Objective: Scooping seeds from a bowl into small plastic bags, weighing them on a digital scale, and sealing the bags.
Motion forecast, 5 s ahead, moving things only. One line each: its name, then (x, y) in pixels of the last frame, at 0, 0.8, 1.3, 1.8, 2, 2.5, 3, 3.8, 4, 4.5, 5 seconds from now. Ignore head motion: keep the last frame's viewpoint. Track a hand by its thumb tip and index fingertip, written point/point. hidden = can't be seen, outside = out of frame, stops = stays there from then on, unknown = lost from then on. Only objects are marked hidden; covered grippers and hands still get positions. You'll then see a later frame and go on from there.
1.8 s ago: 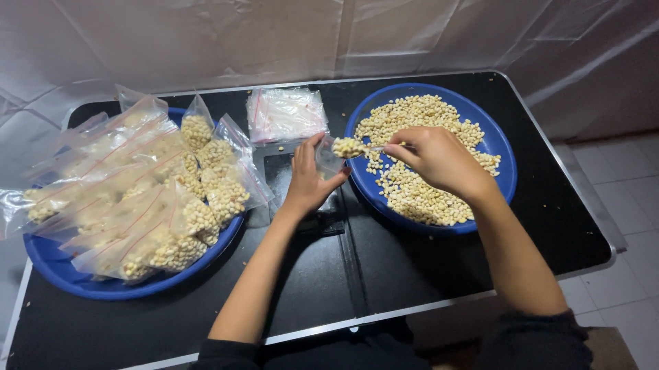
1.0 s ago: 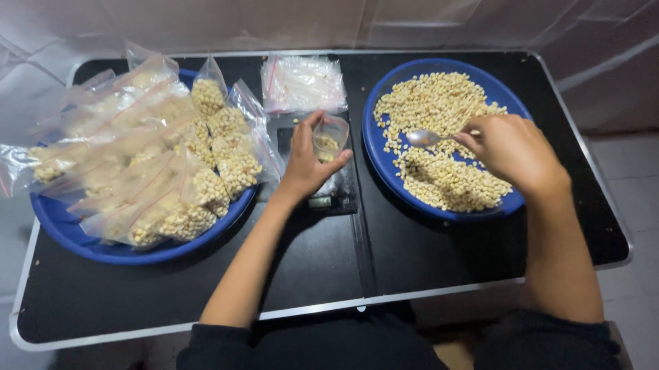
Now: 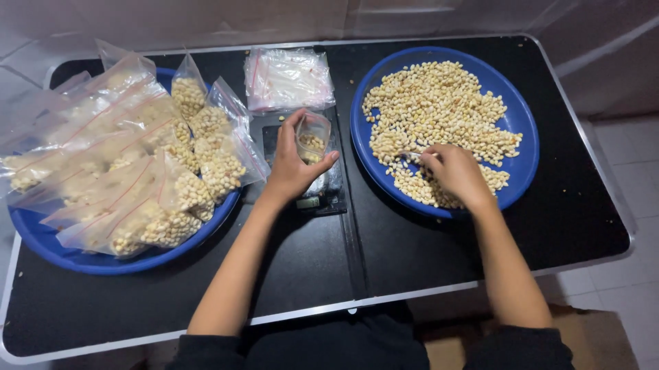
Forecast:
metal spoon: (414, 156) (405, 121) (405, 136) (405, 149) (408, 180) (404, 150) (411, 131) (417, 118) (419, 120) (396, 121) (340, 127)
small zip bag with seeds: (312, 141) (329, 135) (324, 135) (316, 136) (309, 135) (307, 137) (309, 137) (310, 138) stops
left hand: (340, 156)/(303, 110) (350, 148)/(322, 110) (345, 150)/(316, 108) (334, 150)/(308, 112) (332, 152)/(300, 112) (330, 152)/(299, 112) (332, 153)/(302, 113) (338, 153)/(299, 106) stops
right hand: (421, 158)/(421, 155) (422, 121)/(420, 123) (347, 140)/(352, 141) (433, 154)/(437, 158) (432, 182)/(429, 180) (415, 156)/(416, 154) (420, 137)/(422, 136) (433, 128)/(434, 126) (437, 128)/(438, 126) (414, 128)/(410, 125) (358, 134)/(358, 127)

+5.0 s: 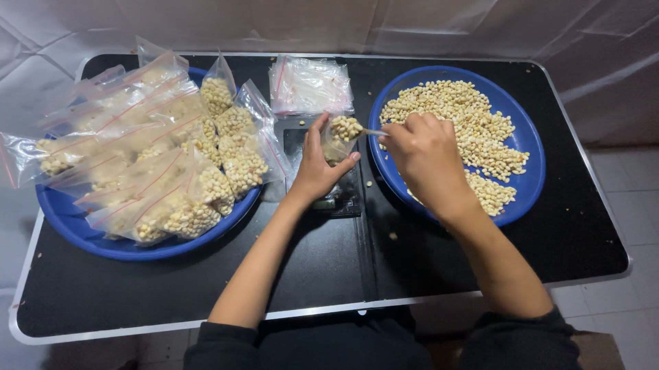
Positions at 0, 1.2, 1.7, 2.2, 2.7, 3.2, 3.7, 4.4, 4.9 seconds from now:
metal spoon: (369, 132) (413, 164) stops
left hand: (361, 154)/(327, 111) (334, 176)/(324, 145) (320, 192)/(323, 176) (318, 191)/(323, 180) (326, 199)/(333, 181) (338, 264)/(357, 245) (337, 283)/(341, 274) (325, 275)/(330, 260) (326, 276)/(331, 261)
right hand: (384, 139)/(384, 133) (435, 182)/(438, 172) (374, 195)/(363, 175) (374, 197)/(366, 192) (376, 193)/(367, 185) (349, 256)/(338, 246) (350, 277)/(336, 266) (372, 142)/(361, 136) (354, 119)/(346, 115)

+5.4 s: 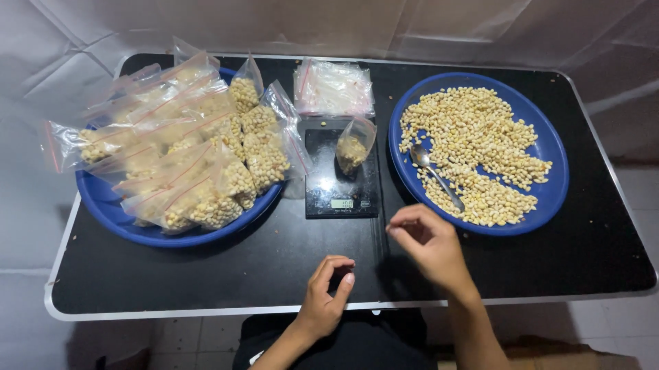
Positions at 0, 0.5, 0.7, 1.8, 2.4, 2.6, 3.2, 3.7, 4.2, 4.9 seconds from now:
small zip bag with seeds: (353, 146) (353, 146) (353, 146) (353, 146) (354, 146) (353, 147) (348, 162) (347, 165) stops
left hand: (350, 276)/(354, 266) (353, 272)/(355, 264) (354, 272)/(356, 264) (350, 261)/(354, 258) (348, 120)/(356, 102) (351, 126)/(358, 109) (329, 147)/(331, 131) (332, 154)/(333, 136) (335, 157)/(334, 152) (339, 159)/(334, 157)
right hand: (391, 229)/(392, 227) (366, 262)/(362, 260) (372, 259)/(368, 255) (410, 172)/(410, 158) (364, 153)/(368, 154) (369, 154)/(370, 153) (376, 154)/(375, 154) (370, 158)/(371, 153) (371, 159)/(371, 155) (371, 160)/(371, 159)

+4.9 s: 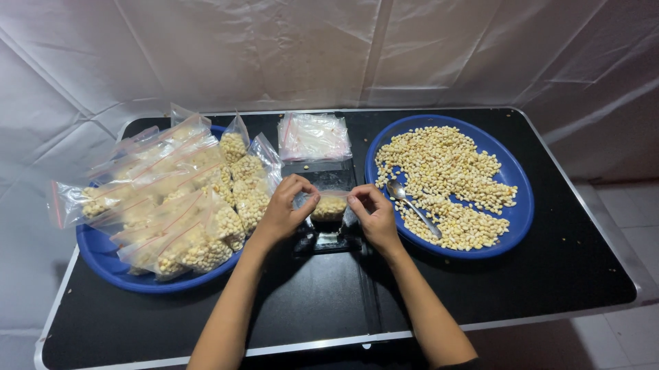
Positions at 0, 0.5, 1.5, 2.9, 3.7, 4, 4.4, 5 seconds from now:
small zip bag with seeds: (329, 206) (330, 207) (327, 212) (330, 211) (331, 209) (330, 206) (337, 196) (349, 198)
left hand: (319, 198)/(315, 196) (325, 201)/(318, 200) (334, 208)/(327, 208) (316, 204)/(309, 204) (318, 201)/(313, 201) (322, 195)/(320, 194) (333, 178)/(334, 176) (353, 228)/(333, 182)
right hand: (348, 196)/(349, 196) (346, 198)/(347, 196) (337, 208)/(340, 204) (347, 204)/(350, 204) (362, 196)/(359, 193) (359, 198)/(356, 195) (342, 215)/(352, 190) (356, 197)/(357, 193)

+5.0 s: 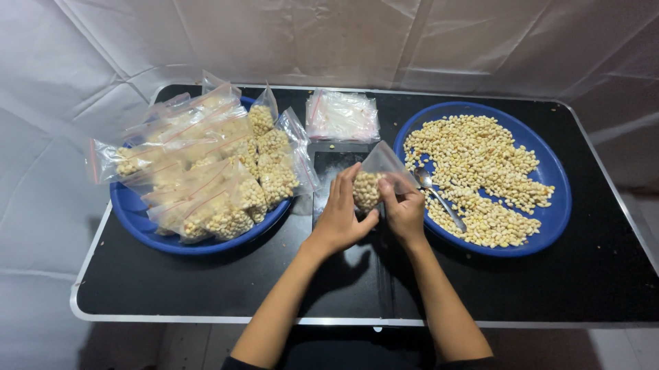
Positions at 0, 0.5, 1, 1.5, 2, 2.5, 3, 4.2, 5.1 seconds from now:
small zip bag with seeds: (375, 181) (304, 137) (276, 132) (283, 137) (264, 128) stops
empty clear zip bag: hidden hidden hidden hidden hidden (339, 83) (349, 101) (374, 104) (373, 101)
left hand: (375, 212)/(360, 163) (305, 159)/(281, 119) (272, 154)/(262, 129) (297, 123)/(295, 115) (323, 120)/(318, 119) (335, 92)/(331, 98) (356, 114)/(357, 115) (356, 101)/(354, 108) (351, 92)/(340, 88)
right hand: (381, 181)/(381, 177) (361, 198)/(360, 186) (357, 197)/(355, 189) (362, 195)/(359, 189) (368, 194)/(365, 187) (370, 187)/(367, 182) (372, 109)/(369, 104) (383, 105)/(380, 98) (397, 107)/(391, 108)

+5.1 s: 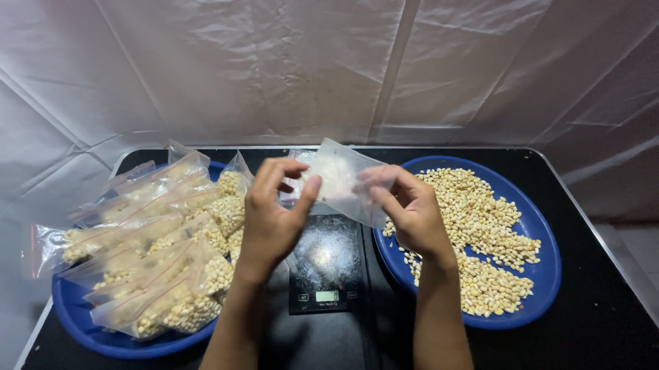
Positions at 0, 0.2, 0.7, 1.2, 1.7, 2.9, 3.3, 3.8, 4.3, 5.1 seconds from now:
empty clear zip bag: (345, 183) (347, 186) (342, 181) (342, 179) (337, 175) (342, 181) (334, 196) (342, 179) (348, 179) (338, 194)
left hand: (319, 177)/(308, 171) (308, 170)/(306, 159) (306, 171)/(307, 169) (312, 172)/(313, 171) (311, 172)/(308, 175) (316, 186)/(309, 180) (309, 172)/(309, 171) (307, 175)/(302, 157) (319, 187)/(312, 170) (309, 167)/(309, 177)
right hand: (372, 187)/(365, 188) (380, 194)/(373, 192) (379, 183)/(393, 178) (384, 178)/(380, 174) (386, 178)/(385, 182) (387, 179)/(384, 182) (372, 195)/(374, 198) (386, 185)/(385, 187) (398, 178)/(392, 177) (376, 192)/(374, 196)

